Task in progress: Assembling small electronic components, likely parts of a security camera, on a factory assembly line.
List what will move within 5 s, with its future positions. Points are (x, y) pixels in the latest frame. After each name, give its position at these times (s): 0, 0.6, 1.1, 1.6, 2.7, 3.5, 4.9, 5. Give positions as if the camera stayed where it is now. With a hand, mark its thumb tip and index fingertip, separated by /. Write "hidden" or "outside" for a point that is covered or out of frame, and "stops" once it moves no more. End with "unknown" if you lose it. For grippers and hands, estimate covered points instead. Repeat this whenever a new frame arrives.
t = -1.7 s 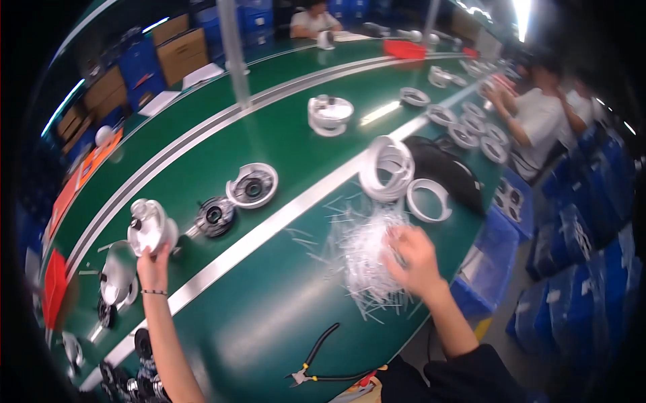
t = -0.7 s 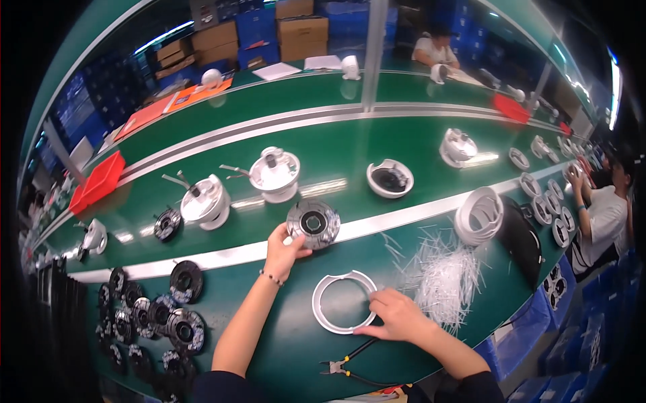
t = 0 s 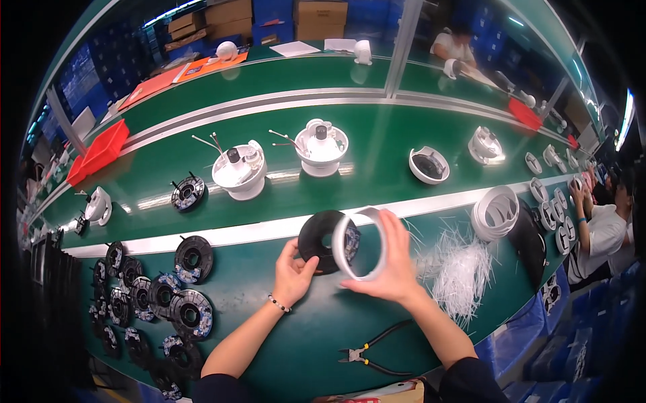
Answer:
black disc with circuit board: (329, 242) (288, 264) (265, 265) (251, 267) (211, 271) (177, 270) (139, 196) (139, 196)
white plastic ring: (360, 244) (286, 269) (262, 263) (249, 263) (208, 272) (176, 271) (139, 196) (139, 196)
black and yellow cutting pliers: (369, 355) (369, 355) (369, 355) (369, 355) (369, 355) (369, 355) (250, 363) (253, 351)
left hand: (317, 258)/(309, 239) (257, 239)/(295, 236) (231, 240)/(279, 237) (223, 244)/(264, 238) (194, 261)/(230, 248) (158, 266)/(191, 237) (240, 187)/(246, 166) (278, 184)/(290, 160)
right hand: (347, 283)/(381, 216) (294, 307)/(296, 233) (259, 299)/(292, 230) (246, 299)/(281, 230) (212, 302)/(235, 241) (176, 304)/(197, 241) (231, 399)/(222, 358) (232, 392)/(228, 349)

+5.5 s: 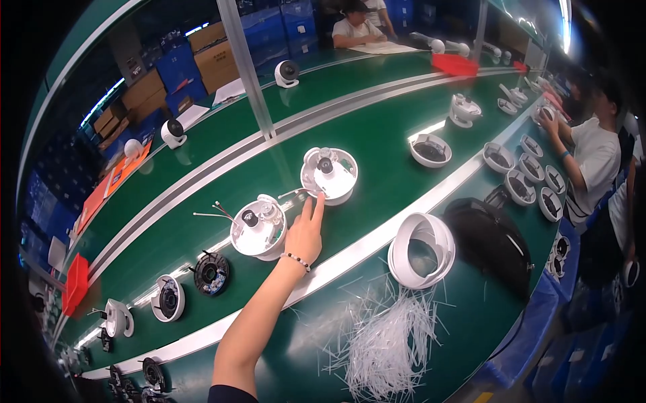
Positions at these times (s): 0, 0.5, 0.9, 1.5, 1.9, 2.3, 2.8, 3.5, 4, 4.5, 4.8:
white camera base with wires: (329, 175) (317, 187) stops
white camera base with wires: (258, 229) (258, 229) (279, 221) (275, 385) (268, 386) (268, 386) outside (152, 310) (127, 327) stops
black disc with circuit board: (211, 273) (211, 273) (211, 273) (211, 273) (211, 273) (211, 273) (211, 273) (211, 273) (268, 236) (304, 219) (207, 392)
black and yellow cutting pliers: outside outside outside (258, 395) (238, 389) (230, 382) outside outside outside stops
left hand: (312, 227)/(322, 193) (321, 221)/(323, 199) (276, 251)/(268, 245) outside/(255, 402) (234, 381)/(231, 378) (220, 385)/(217, 383) (237, 395)/(196, 360) (171, 305)/(170, 293) (180, 351)/(172, 334) (177, 363)/(162, 347) (179, 358)/(164, 345)
right hand: outside outside outside (343, 402)/(286, 357) (311, 382)/(252, 357) (300, 379)/(251, 355) outside/(435, 400) outside (297, 269)/(287, 238) (305, 234)/(308, 222) (249, 402)/(229, 396)

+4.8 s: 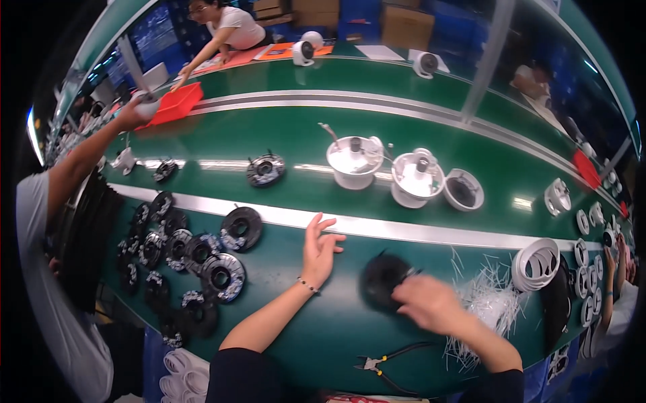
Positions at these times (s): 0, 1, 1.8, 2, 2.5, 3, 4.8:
white camera base with wires: (354, 161) (388, 166) (408, 168) (415, 168) (428, 171) (440, 174) (527, 197)
black disc with circuit board: (388, 282) (342, 305) stops
black disc with circuit board: (265, 169) (265, 169) (265, 169) (265, 169) (265, 169) (265, 169) (409, 187)
black and yellow cutting pliers: (386, 367) (439, 321) (407, 170) (411, 170) (425, 173) (435, 184) (399, 348)
left hand: (332, 235)/(321, 213) (368, 163)/(369, 153) (392, 146)/(388, 148) (399, 147)/(394, 148) (411, 150)/(407, 152) (420, 159)/(419, 160) (383, 183)/(374, 165)
right hand: (405, 309)/(400, 294) (439, 332)/(440, 313) (406, 185)/(416, 178) (412, 184)/(420, 179) (426, 184)/(435, 178) (440, 197)/(446, 190) (403, 364)/(402, 340)

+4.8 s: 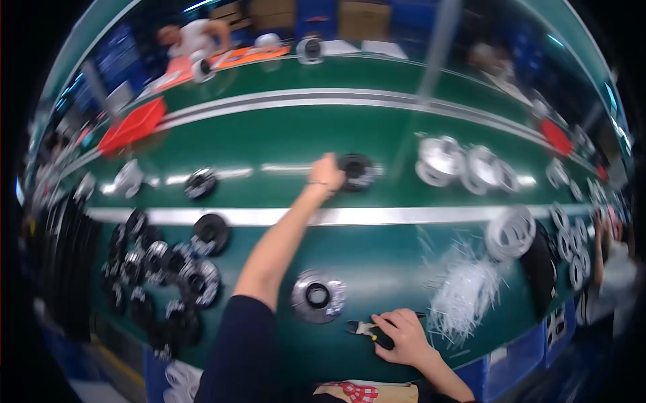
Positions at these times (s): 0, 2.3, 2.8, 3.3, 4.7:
white camera base with wires: (128, 178) (128, 178) (128, 178) (128, 178) (179, 149)
black disc with circuit board: (355, 171) (249, 261) stops
black disc with circuit board: (201, 183) (257, 179) (244, 241) (229, 332) (214, 311)
black and yellow cutting pliers: (374, 330) (370, 327) (370, 327) (370, 327) (419, 311)
left hand: (341, 171)/(332, 154) (253, 175)/(243, 170) (229, 246)/(226, 232) (223, 325)/(219, 307) (171, 154)/(180, 152)

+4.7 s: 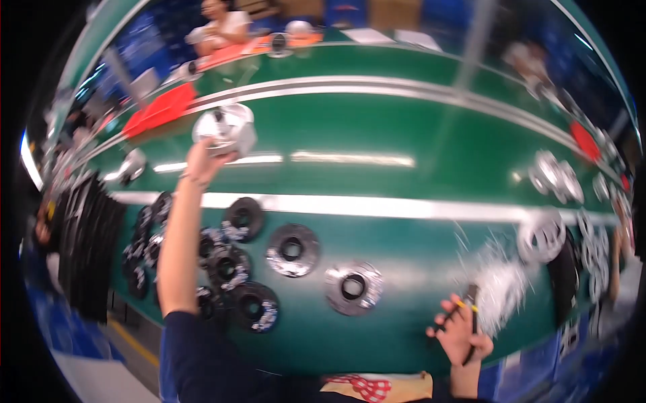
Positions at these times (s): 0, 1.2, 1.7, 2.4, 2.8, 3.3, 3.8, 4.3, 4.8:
white camera base with wires: (225, 131) (428, 336) (423, 335) (422, 335) (438, 324) (382, 151) (412, 175) stops
black disc with circuit board: (353, 286) (353, 286) (353, 286) (353, 286) (353, 286) (353, 286) (363, 292) (343, 292) (327, 295)
white plastic ring: hidden hidden hidden hidden hidden (551, 243) (539, 236) (454, 251) (410, 270)
black and yellow cutting pliers: (466, 308) (461, 334) (458, 330) (470, 339) (497, 372) (407, 344) (399, 350) stops
left hand: (214, 135)/(223, 134) (385, 332)/(412, 308) (414, 302)/(429, 284) (431, 287)/(437, 275) (424, 301)/(428, 292) (367, 149)/(366, 156) (350, 282)/(367, 253) (331, 285)/(332, 267) (325, 279)/(331, 262)
right hand: (474, 340)/(456, 293) (473, 350)/(471, 321) (473, 343)/(466, 319) (480, 353)/(476, 328) (483, 391)/(496, 356) (404, 363)/(409, 337) (531, 253)/(536, 248) (467, 284)/(464, 282) (425, 265)/(430, 227)

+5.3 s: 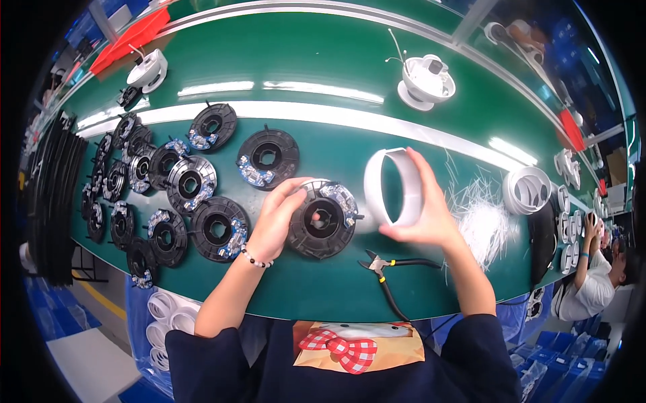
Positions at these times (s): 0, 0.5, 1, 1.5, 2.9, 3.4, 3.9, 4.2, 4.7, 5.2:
black disc with circuit board: (321, 218) (323, 204) (312, 206) (308, 205) (365, 74) (376, 73) stops
black disc with circuit board: (268, 158) (268, 158) (268, 158) (268, 158) (268, 158) (248, 160) (268, 156) (275, 158) (269, 183) (255, 181)
white plastic ring: (394, 190) (325, 207) (309, 208) (305, 206) (364, 73) (377, 72) stops
white plastic ring: (527, 189) (527, 189) (527, 189) (527, 189) (526, 189) (418, 189) (352, 207) (366, 170) (277, 179) (265, 176)
left hand: (306, 192)/(318, 182) (250, 194)/(297, 157) (255, 182)/(304, 155) (242, 178)/(303, 161) (315, 55)/(318, 57) (237, 152)/(244, 127) (254, 165)/(247, 144) (272, 175)/(261, 148) (212, 170)/(277, 158) (215, 171)/(262, 153)
right hand: (387, 227)/(413, 151) (311, 265)/(365, 153) (299, 262)/(336, 157) (301, 257)/(334, 153) (546, 188)/(548, 195) (423, 160)/(411, 154) (349, 247)/(380, 170) (362, 208)/(395, 147) (272, 229)/(323, 139) (263, 227)/(300, 121)

